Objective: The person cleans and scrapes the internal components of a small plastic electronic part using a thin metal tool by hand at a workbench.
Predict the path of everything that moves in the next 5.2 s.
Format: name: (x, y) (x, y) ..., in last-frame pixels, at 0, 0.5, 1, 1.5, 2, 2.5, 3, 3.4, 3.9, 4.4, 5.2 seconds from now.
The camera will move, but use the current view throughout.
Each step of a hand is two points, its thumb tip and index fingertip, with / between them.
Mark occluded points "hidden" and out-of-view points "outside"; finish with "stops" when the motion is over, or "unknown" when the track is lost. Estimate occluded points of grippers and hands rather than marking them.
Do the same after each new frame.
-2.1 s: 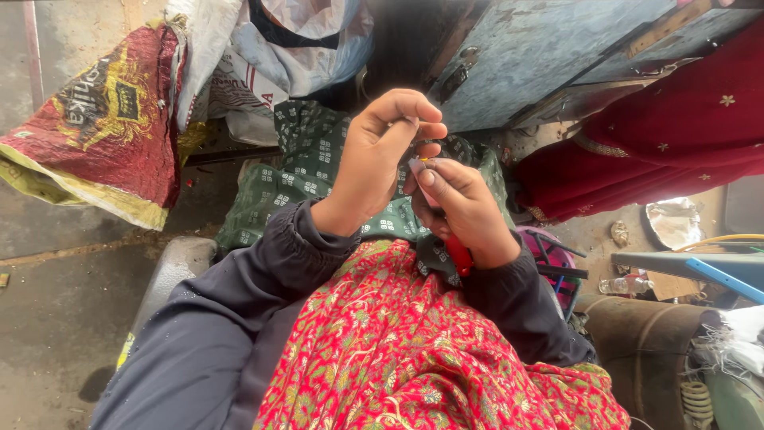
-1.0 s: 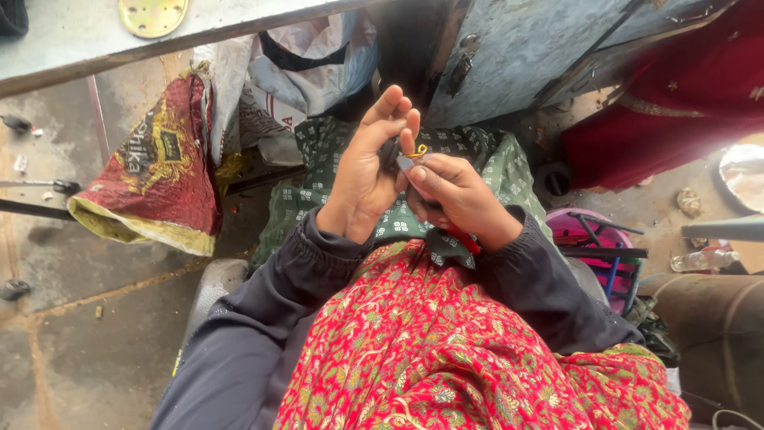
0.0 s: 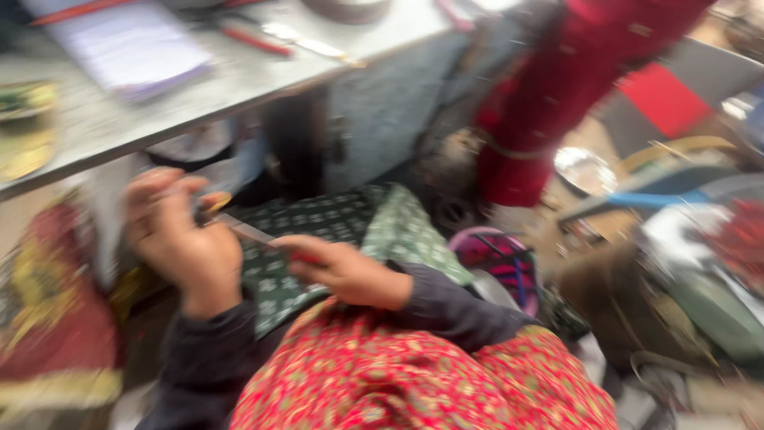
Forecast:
small black round electronic part with yellow wire: (203, 211) (201, 220) (209, 216) (234, 214) (209, 230) (232, 232) (232, 233) (273, 242) (263, 224) (261, 225) (219, 214)
red-handled knife: (284, 247) (295, 256) (301, 243) (327, 230) (315, 256) (315, 258) (314, 265) (310, 271) (313, 257) (337, 214) (306, 255)
left hand: (173, 185)/(171, 185) (181, 197)/(201, 177) (190, 197)/(186, 178) (258, 210)/(238, 175) (242, 197)/(248, 203) (228, 191)/(235, 162) (238, 201)/(238, 166) (271, 212)/(276, 179) (261, 200)/(258, 183) (258, 196)/(255, 182) (174, 191)/(188, 179)
right hand: (291, 270)/(272, 244) (306, 271)/(283, 257) (308, 262)/(287, 248) (325, 241)/(323, 241) (312, 262)/(334, 269) (310, 266)/(329, 277) (307, 268)/(324, 287) (306, 269)/(319, 288) (305, 269)/(316, 279) (334, 234)/(323, 237) (315, 271)/(288, 226)

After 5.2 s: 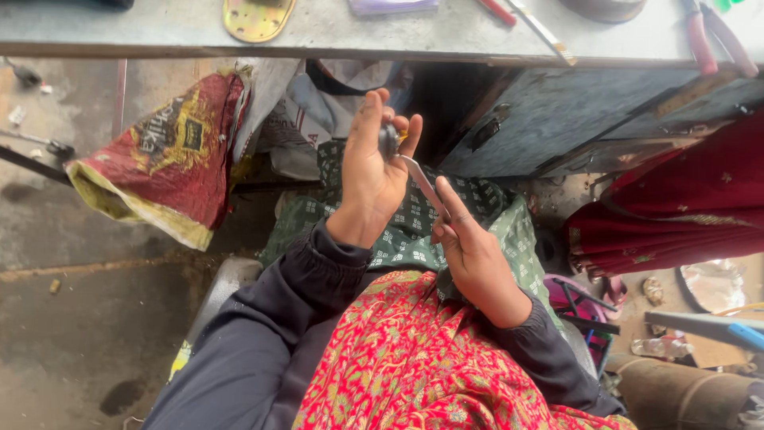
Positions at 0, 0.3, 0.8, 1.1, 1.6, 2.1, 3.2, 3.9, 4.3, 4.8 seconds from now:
small black round electronic part with yellow wire: (389, 141) (394, 141) (397, 142) (399, 147) (414, 150) (406, 158) (411, 160) (461, 150) (482, 185) (462, 159)
red-handled knife: (444, 216) (439, 214) (442, 217) (440, 214) (444, 213) (440, 223) (477, 210) (524, 202) (523, 212) (515, 209)
left hand: (368, 103)/(380, 97) (375, 102)/(387, 96) (385, 106)/(387, 93) (394, 117)/(390, 87) (408, 118)/(431, 98) (420, 127)/(430, 99) (418, 124)/(432, 112) (451, 149)/(464, 126) (481, 184)/(492, 163) (449, 147)/(465, 137)
right hand: (442, 234)/(443, 182) (442, 232)/(441, 179) (441, 228)/(442, 178) (437, 226)/(436, 188) (442, 224)/(442, 207) (435, 229)/(440, 234) (472, 218)/(462, 230) (493, 197)/(503, 180) (489, 201)/(508, 191) (493, 203)/(507, 179)

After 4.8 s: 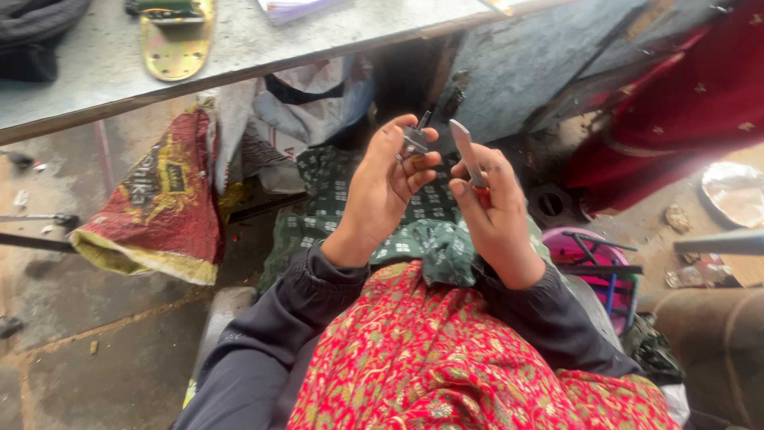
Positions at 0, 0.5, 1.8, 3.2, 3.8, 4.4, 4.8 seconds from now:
small black round electronic part with yellow wire: (414, 143) (376, 130) (347, 144) (375, 146) (363, 153) (371, 184) (377, 173)
red-handled knife: (477, 182) (431, 189) (416, 210) (426, 188) (431, 186) (431, 205) (416, 206)
left hand: (396, 136)/(413, 120) (348, 122)/(372, 111) (364, 131)/(359, 112) (365, 129)/(368, 110) (377, 134)/(377, 137) (377, 135)/(375, 166) (386, 131)/(379, 166)
right hand: (455, 181)/(461, 153) (427, 200)/(418, 173) (414, 217)/(399, 196) (428, 198)/(422, 175) (429, 194)/(432, 186) (423, 207)/(441, 210) (422, 210)/(425, 211)

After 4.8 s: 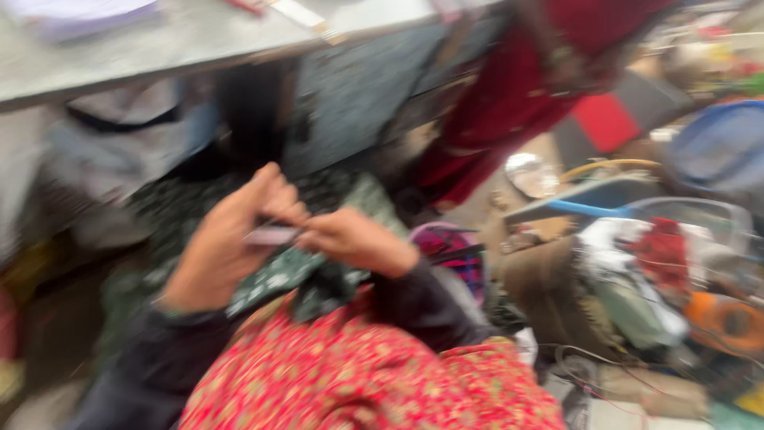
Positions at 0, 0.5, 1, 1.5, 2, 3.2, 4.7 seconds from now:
small black round electronic part with yellow wire: (252, 209) (258, 193) (258, 191) (274, 210) (286, 228) (259, 187) (327, 196)
red-handled knife: (301, 236) (325, 214) (324, 212) (330, 230) (344, 238) (317, 204) (377, 215)
left hand: (254, 164)/(252, 201) (209, 152)/(244, 181) (233, 146)/(255, 175) (273, 169)/(278, 192) (293, 182)/(290, 209) (238, 155)/(255, 167) (333, 214)/(320, 180)
right hand: (307, 239)/(311, 240) (326, 217)/(322, 214) (323, 217)/(327, 213) (328, 238)/(346, 237) (342, 242)/(348, 257) (339, 220)/(307, 183) (347, 208)/(356, 202)

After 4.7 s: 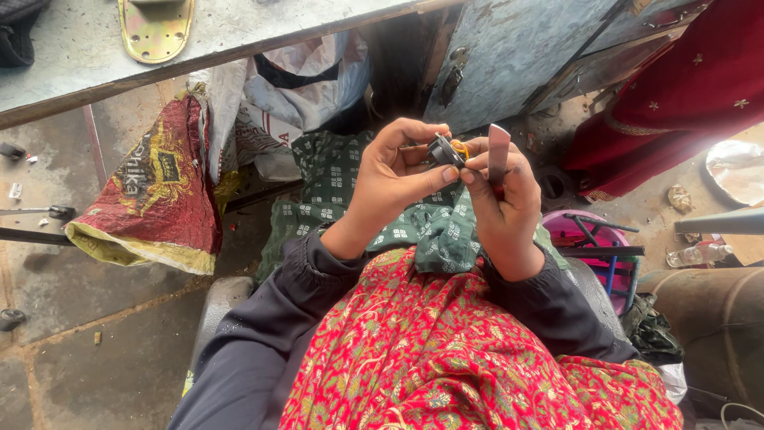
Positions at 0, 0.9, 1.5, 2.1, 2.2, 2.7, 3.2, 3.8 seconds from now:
small black round electronic part with yellow wire: (444, 153) (395, 123) (427, 151) (441, 158) (438, 161) (377, 142) (367, 143) (376, 134)
red-handled knife: (497, 179) (464, 159) (482, 170) (493, 178) (493, 177) (443, 172) (421, 176) (435, 171)
left hand: (448, 173)/(439, 135) (378, 116)/(397, 104) (408, 130)/(417, 123) (438, 171)/(436, 143) (437, 176)/(433, 144) (364, 114)/(378, 113) (346, 115)/(361, 115) (360, 118)/(372, 108)
right hand: (464, 168)/(474, 163) (464, 170)/(459, 149) (451, 174)/(457, 144) (455, 173)/(470, 167) (455, 172)/(467, 165) (447, 180)/(441, 147) (436, 193)/(416, 152) (441, 183)/(429, 142)

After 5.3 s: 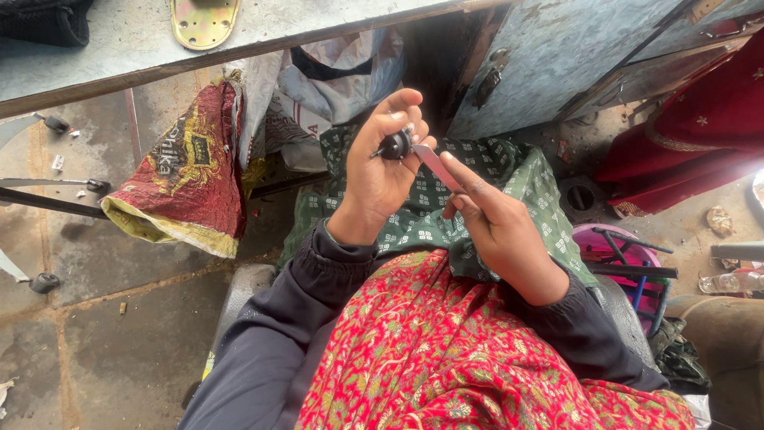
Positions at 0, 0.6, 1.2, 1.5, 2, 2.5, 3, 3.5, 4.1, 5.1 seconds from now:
small black round electronic part with yellow wire: (396, 145) (403, 157) (405, 158) (402, 159) (400, 166) (396, 167) (407, 179) (409, 189) (414, 169) (447, 126)
red-handled knife: (457, 190) (461, 197) (462, 203) (460, 203) (464, 201) (463, 200) (468, 207) (468, 219) (473, 199) (545, 166)
left hand: (399, 116)/(415, 96) (412, 134)/(426, 100) (418, 141)/(423, 125) (414, 134)/(408, 117) (406, 144)/(399, 114) (401, 144)/(396, 128) (419, 158)/(436, 155) (415, 179)/(438, 166) (424, 157)/(456, 111) (439, 129)/(439, 100)
right hand: (457, 200)/(448, 153) (474, 210)/(447, 162) (468, 215)/(443, 179) (464, 213)/(441, 180) (469, 217)/(451, 176) (474, 215)/(452, 171) (478, 220)/(457, 181) (478, 225)/(451, 198) (478, 214)/(455, 183) (516, 176)/(518, 159)

